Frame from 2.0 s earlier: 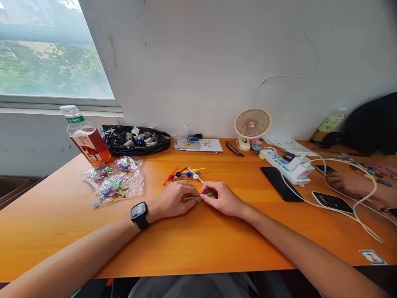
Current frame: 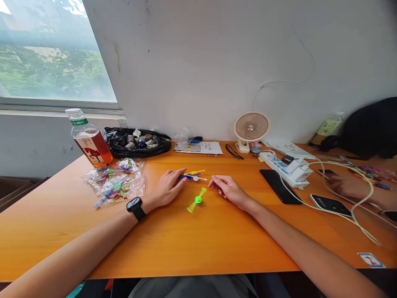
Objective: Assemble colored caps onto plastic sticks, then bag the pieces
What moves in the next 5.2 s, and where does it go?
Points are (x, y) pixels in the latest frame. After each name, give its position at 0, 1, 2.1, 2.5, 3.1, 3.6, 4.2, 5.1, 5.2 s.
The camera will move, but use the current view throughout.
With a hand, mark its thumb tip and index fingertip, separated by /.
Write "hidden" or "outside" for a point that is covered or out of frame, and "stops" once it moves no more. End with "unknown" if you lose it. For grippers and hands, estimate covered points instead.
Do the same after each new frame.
green arrow spinner: (198, 200) (198, 200) (198, 200) (198, 200) (199, 196) (200, 197) (201, 193) (202, 207) (202, 208)
black arrow spinner: hidden hidden hidden hidden hidden hidden (192, 193) (194, 202) (194, 203)
blue arrow spinner: (189, 177) (189, 177) (189, 184) (194, 184) (203, 184) (206, 191) hidden hidden hidden
white arrow spinner: (195, 178) (195, 178) (199, 178) (203, 178) (203, 177) (201, 179) (199, 182) hidden hidden
yellow arrow spinner: (194, 173) (194, 173) (194, 172) (197, 176) (195, 174) (195, 186) (195, 187) hidden hidden
left hand: (186, 178)/(188, 170) (187, 181)/(192, 173) (197, 207)/(199, 176) (200, 209)/(205, 184) (196, 194)/(203, 178) (196, 199)/(196, 175) (199, 202)/(194, 174) (204, 215)/(206, 177) (201, 201)/(204, 174)
right hand: (211, 176)/(210, 187) (209, 180)/(203, 183) (209, 182)/(203, 188) (204, 204)/(201, 196) (203, 196)/(203, 176) (202, 206)/(198, 192) (203, 197)/(197, 190) (196, 218)/(186, 199) (196, 219)/(186, 201)

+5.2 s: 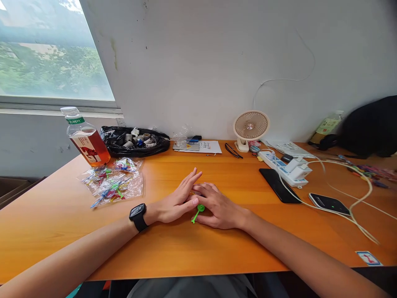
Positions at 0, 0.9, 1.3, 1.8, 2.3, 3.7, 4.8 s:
small clear plastic bag: (180, 137) (183, 134) (182, 138) (197, 160) (198, 150) (195, 149) (194, 147)
left hand: (199, 201)/(202, 173) (182, 137)/(173, 125) (184, 133)/(184, 121) (187, 156)/(191, 146) (191, 145)/(185, 154) (191, 153)/(181, 153) (191, 152)/(183, 152)
right hand: (194, 219)/(185, 201) (200, 237)/(195, 210) (203, 199)/(204, 168) (205, 157)/(208, 157) (209, 151)/(211, 147) (203, 142)/(202, 141) (206, 144)/(199, 142)

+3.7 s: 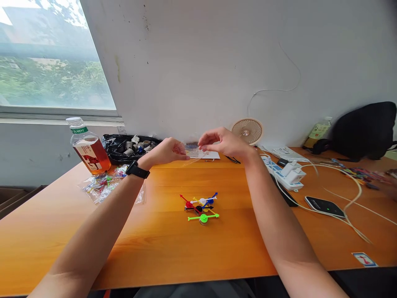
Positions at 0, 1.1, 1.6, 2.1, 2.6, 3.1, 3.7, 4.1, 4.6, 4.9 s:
small clear plastic bag: (194, 156) (193, 154) (193, 155) (194, 156) (196, 159) (196, 161) (188, 165) (187, 165) (183, 162) (181, 159)
left hand: (190, 159)/(181, 159) (190, 159)/(183, 158) (190, 159)/(187, 160) (192, 161)/(197, 161) (202, 174)/(210, 158) (202, 178)/(213, 154) (189, 164)/(201, 163) (189, 174)/(199, 168) (184, 175)/(191, 162) (177, 173)/(177, 162)
right hand: (201, 149)/(200, 148) (204, 151)/(198, 149) (200, 156)/(201, 148) (200, 161)/(193, 155) (199, 179)/(190, 167) (200, 193)/(188, 167) (204, 197)/(180, 175) (204, 196)/(179, 174) (201, 177)/(189, 164) (198, 192)/(199, 183)

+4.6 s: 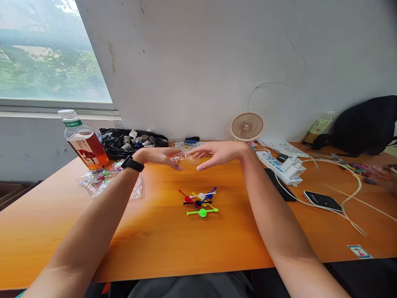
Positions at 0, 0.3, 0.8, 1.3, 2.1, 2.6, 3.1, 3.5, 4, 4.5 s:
blue arrow spinner: (209, 195) (209, 195) (209, 195) (209, 195) (207, 188) (206, 185) stops
white arrow spinner: (202, 195) (202, 195) (202, 197) (203, 187) (203, 171) (204, 134) (191, 142) (191, 142) (188, 146) hidden
yellow arrow spinner: (197, 196) (197, 196) (197, 196) (205, 200) (202, 181) (196, 145) (181, 151) (180, 152) hidden hidden
small clear plastic bag: (181, 156) (179, 154) (180, 154) (180, 154) (180, 154) (182, 152) (184, 149) (183, 148) (183, 148) (179, 153)
left hand: (182, 170)/(189, 157) (175, 169)/(176, 157) (175, 169)/(178, 154) (175, 170)/(178, 155) (176, 169)/(182, 150) (180, 166)/(186, 148) (183, 162)/(190, 148) (184, 160)/(191, 149) (182, 158)/(187, 151) (178, 162)/(179, 155)
right hand: (199, 172)/(188, 159) (197, 187)/(197, 179) (203, 208)/(199, 195) (201, 195)/(200, 185) (202, 174)/(203, 170) (199, 137)/(204, 136) (188, 141)/(194, 141) (191, 139)/(194, 141) (195, 143)/(197, 144) (206, 193)/(208, 184)

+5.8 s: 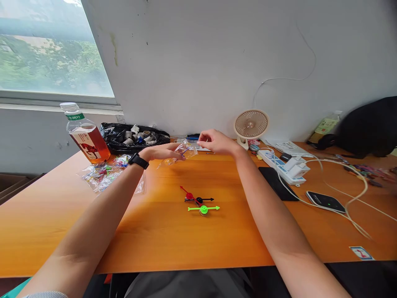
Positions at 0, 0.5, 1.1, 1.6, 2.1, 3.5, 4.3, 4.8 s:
red arrow spinner: (189, 196) (190, 195) (201, 136) (185, 147) (174, 164) (195, 155) (197, 162) (196, 162)
black arrow spinner: (199, 200) (199, 200) (199, 200) (199, 200) (199, 200) (193, 186) (197, 145) (200, 160)
blue arrow spinner: (182, 150) (180, 152) (179, 154) hidden hidden hidden (190, 162) (190, 162)
small clear plastic bag: (183, 151) (181, 154) (179, 156) (180, 153) (175, 161) (191, 155) (194, 161) (194, 162)
right hand: (197, 144)/(200, 146) (182, 196)/(185, 193) (202, 130)/(206, 132) (189, 141)/(189, 143) (186, 155)/(185, 155) (186, 192)/(183, 190) (192, 138)/(194, 142) (197, 140)/(200, 144)

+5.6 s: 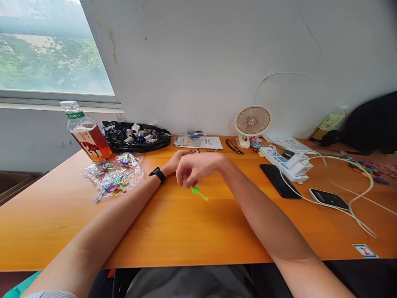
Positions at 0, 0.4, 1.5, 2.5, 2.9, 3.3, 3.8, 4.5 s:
green arrow spinner: (196, 190) (205, 129) (190, 150) (190, 174) (182, 188) (186, 193) (188, 194) (190, 199)
red arrow spinner: (197, 159) (198, 159) (197, 155) (202, 181) (194, 199) (199, 201) (201, 201) (203, 206)
black arrow spinner: (202, 158) (202, 158) (202, 154) (206, 177) (199, 194) (204, 196) (205, 196) (207, 201)
blue arrow spinner: (191, 159) (191, 159) (193, 154) (190, 181) (180, 198) (187, 202) (189, 202) (190, 207)
white arrow spinner: hidden hidden hidden (195, 183) (187, 199) (192, 204) (194, 204) (196, 209)
yellow arrow spinner: hidden hidden hidden (198, 189) (188, 205) (195, 210) (197, 210) (198, 216)
small clear plastic bag: (195, 158) (195, 158) (195, 153) (198, 175) (190, 191) (196, 194) (197, 194) (198, 201)
left hand: (199, 162)/(197, 160) (201, 165)/(201, 159) (201, 160)/(201, 157) (200, 161)/(202, 167) (194, 174)/(196, 172) (192, 172)/(192, 169) (186, 171)/(189, 170) (193, 175)/(193, 170)
right hand: (188, 190)/(186, 191) (205, 121)/(206, 121) (202, 152)/(202, 153) (205, 157)/(203, 151) (204, 177)/(203, 167) (207, 171)/(209, 172) (211, 171)/(206, 171) (202, 178)/(202, 171)

